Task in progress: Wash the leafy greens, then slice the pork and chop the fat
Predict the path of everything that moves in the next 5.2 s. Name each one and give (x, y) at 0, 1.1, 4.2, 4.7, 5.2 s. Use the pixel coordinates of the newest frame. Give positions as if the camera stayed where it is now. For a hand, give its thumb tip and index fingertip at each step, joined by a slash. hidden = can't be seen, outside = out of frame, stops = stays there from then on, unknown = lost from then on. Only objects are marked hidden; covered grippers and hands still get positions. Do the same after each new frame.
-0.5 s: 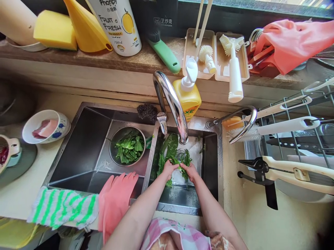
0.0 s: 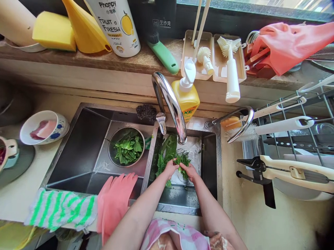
bunch of leafy greens: (181, 162) (183, 162) (144, 148) hidden hidden
left hand: (182, 165)/(179, 160) (181, 161)/(179, 163) (100, 218)/(109, 211) unknown
right hand: (181, 163)/(182, 164) (182, 161)/(182, 161) (134, 154)/(141, 148) (155, 156)/(158, 150) (173, 156)/(174, 156)

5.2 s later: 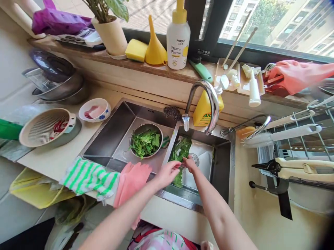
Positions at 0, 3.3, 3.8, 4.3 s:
bunch of leafy greens: (180, 154) (188, 163) (190, 163) (198, 159)
left hand: (177, 169)/(180, 164) (193, 156)/(191, 158) (194, 155)/(191, 157) (198, 157)/(194, 158)
right hand: (185, 156)/(186, 158) (192, 168)/(191, 169) (199, 164)/(197, 163) unknown

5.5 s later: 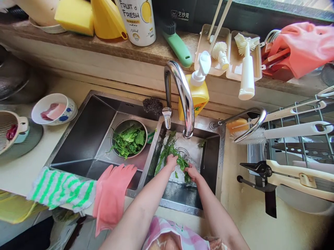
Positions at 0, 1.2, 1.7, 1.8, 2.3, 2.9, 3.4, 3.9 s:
bunch of leafy greens: (176, 157) (177, 157) (175, 158) (176, 158) (186, 162) (189, 165) (177, 166) (177, 160)
left hand: (179, 155)/(177, 156) (170, 151)/(170, 153) (175, 152)/(173, 155) (174, 152)/(172, 156) (176, 156)/(174, 155) (179, 159)/(179, 161) (166, 162)/(164, 161) (172, 163)/(170, 161)
right hand: (181, 167)/(183, 167) (188, 157)/(187, 159) (182, 164)/(181, 164) (183, 164)/(182, 164) (183, 162)/(184, 160) (185, 159)/(184, 163) (176, 163)/(177, 162) (177, 161)/(177, 162)

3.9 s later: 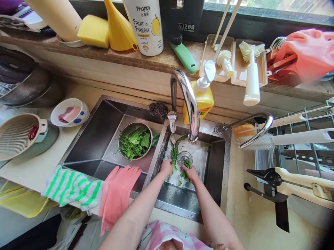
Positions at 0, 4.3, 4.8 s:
left hand: (176, 167)/(174, 164) (183, 161)/(181, 163) (175, 157)/(176, 160)
right hand: (181, 165)/(181, 166) (183, 169)/(183, 170) (191, 166)/(189, 167)

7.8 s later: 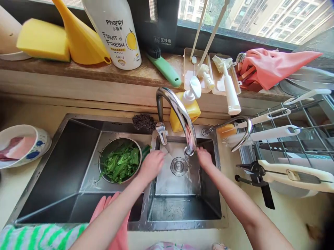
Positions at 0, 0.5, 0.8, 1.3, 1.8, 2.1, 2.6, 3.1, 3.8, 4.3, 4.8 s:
round metal mesh strainer: (120, 160) (120, 160) (120, 160) (120, 160) (120, 160) (120, 160) (120, 160) (120, 160) (120, 160) (121, 156) (121, 153)
round metal sink stopper: (179, 166) (179, 166) (179, 166) (179, 166) (179, 166) (179, 166) (178, 165) (180, 166) (190, 155) (198, 140) (197, 134)
right hand: (199, 154)/(196, 152) (192, 159)/(193, 157) (191, 179)/(193, 177) (177, 183)/(175, 188) (136, 171)/(129, 163) (183, 165)/(182, 162) (179, 166)/(178, 165) (179, 170)/(180, 166) (190, 157)/(194, 153) (196, 146)/(197, 142) (200, 199)/(198, 194)

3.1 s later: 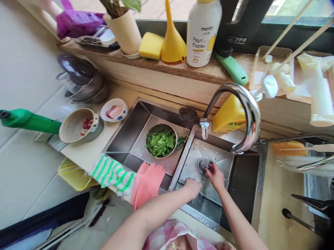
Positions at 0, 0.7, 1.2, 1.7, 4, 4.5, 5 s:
round metal mesh strainer: (161, 141) (161, 141) (160, 138) (160, 136) hidden hidden (228, 213)
round metal sink stopper: (208, 167) (224, 159) (238, 148) (239, 141) stops
left hand: (200, 192)/(202, 190) (173, 188)/(178, 183) unknown
right hand: (206, 170)/(208, 167) (226, 161)/(230, 159) (236, 153)/(238, 149) (226, 206)/(224, 202) unknown

